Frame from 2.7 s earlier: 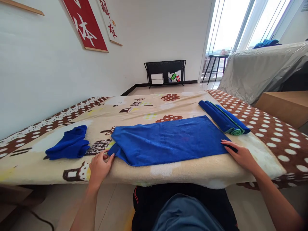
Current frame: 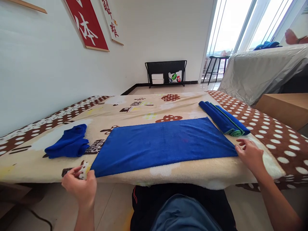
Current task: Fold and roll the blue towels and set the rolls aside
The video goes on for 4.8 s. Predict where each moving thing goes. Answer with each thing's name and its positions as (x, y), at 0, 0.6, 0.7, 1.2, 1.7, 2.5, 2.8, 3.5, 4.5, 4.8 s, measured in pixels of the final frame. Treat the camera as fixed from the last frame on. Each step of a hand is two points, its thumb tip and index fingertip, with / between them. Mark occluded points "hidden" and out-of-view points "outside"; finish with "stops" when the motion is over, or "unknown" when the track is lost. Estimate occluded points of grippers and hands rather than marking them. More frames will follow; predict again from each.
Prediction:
blue towel: (166, 142) (166, 141) (166, 141) (166, 141) (166, 141) (163, 142) (161, 141) (158, 135) (163, 139) (163, 139)
right hand: (236, 145)/(236, 142) (172, 144)/(169, 137) (178, 146)/(176, 138) (200, 144)/(202, 136) (191, 127)/(191, 122) (200, 119)/(199, 118) (200, 117)/(200, 118) (200, 115)/(199, 113) (169, 123)/(168, 120) (192, 120)/(193, 117)

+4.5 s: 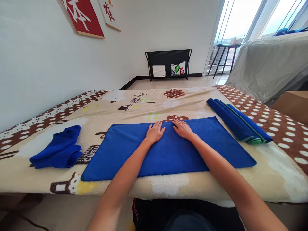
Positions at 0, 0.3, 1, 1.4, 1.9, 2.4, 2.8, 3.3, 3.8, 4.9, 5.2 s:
left hand: (164, 128)/(162, 123) (135, 129)/(133, 124) (172, 132)/(171, 126) (148, 132)/(145, 127) (111, 160)/(105, 151) (97, 186)/(88, 173) (118, 171)/(112, 156) (174, 167)/(177, 154) (170, 195)/(176, 180) (168, 123)/(168, 122) (167, 118)/(168, 117)
right hand: (174, 127)/(172, 122) (200, 123)/(201, 118) (173, 132)/(172, 126) (199, 130)/(200, 124) (228, 152)/(225, 141) (251, 174)/(248, 160) (224, 158)/(217, 146) (176, 167)/(171, 154) (182, 202)/(173, 184) (179, 175)/(174, 177) (176, 171)/(172, 172)

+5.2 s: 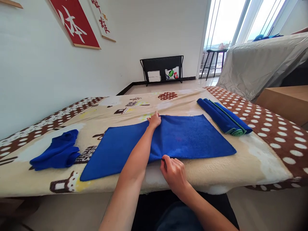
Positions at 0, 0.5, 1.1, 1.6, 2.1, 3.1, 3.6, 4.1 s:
blue towel: (158, 139) (158, 134) (158, 111) (157, 104) (159, 108) (158, 106) (160, 105) (162, 100)
left hand: (160, 117)/(160, 116) (127, 92)/(124, 93) (95, 60)/(82, 60) (94, 61)/(91, 60) (98, 68)/(92, 61) (104, 71)/(99, 63) (107, 71)/(104, 70) (106, 68)/(105, 67)
right hand: (165, 160)/(162, 161) (190, 107)/(195, 105) (207, 52)/(210, 50) (201, 59)/(203, 55) (200, 55)/(204, 49) (195, 66)/(196, 57) (199, 61)/(200, 59) (204, 54)/(205, 56)

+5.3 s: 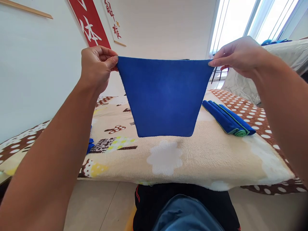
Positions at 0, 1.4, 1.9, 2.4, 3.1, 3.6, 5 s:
blue towel: (165, 98) (168, 113) (167, 103) (165, 102) (169, 101) (172, 135) (173, 138)
left hand: (125, 57)/(117, 58) (119, 84)/(116, 81) (113, 73)/(112, 73) (110, 66)/(109, 73) (135, 97)/(135, 97) (143, 159)/(146, 159) (176, 149)/(175, 140)
right hand: (206, 66)/(213, 63) (226, 56)/(219, 72) (257, 15)/(231, 51) (214, 56)/(212, 64) (205, 93)/(205, 94) (208, 153)/(204, 155) (178, 148)/(176, 141)

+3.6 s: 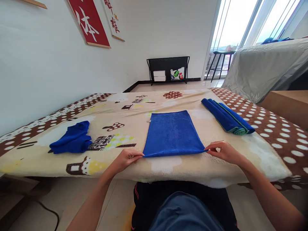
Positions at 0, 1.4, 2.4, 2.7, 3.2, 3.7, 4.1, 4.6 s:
left hand: (142, 157)/(145, 157) (176, 146)/(175, 138) (158, 164)/(159, 151) (154, 168)/(156, 155) (168, 132)/(168, 124) (167, 122)/(167, 117) (159, 119)/(156, 115) (170, 121)/(170, 117)
right hand: (207, 151)/(204, 153) (177, 146)/(175, 139) (195, 158)/(193, 145) (201, 162)/(198, 150) (172, 129)/(169, 123) (174, 119)/(175, 116) (182, 117)/(184, 113) (174, 120)/(174, 117)

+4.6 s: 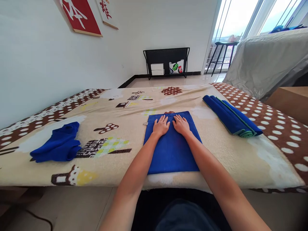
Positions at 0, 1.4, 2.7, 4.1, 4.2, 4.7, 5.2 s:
blue towel: (171, 141) (173, 145) (173, 148) (172, 149) (172, 149) (173, 148) (172, 147)
left hand: (169, 122)/(169, 117) (141, 178)/(148, 172) (138, 176)/(141, 170) (165, 188)/(174, 177) (157, 187)/(166, 178) (139, 181)/(143, 174) (135, 177)/(138, 175)
right hand: (173, 121)/(173, 117) (212, 174)/(209, 166) (212, 169)/(213, 167) (191, 186)/(183, 176) (197, 183)/(189, 174) (214, 175)/(210, 169) (217, 171)/(212, 168)

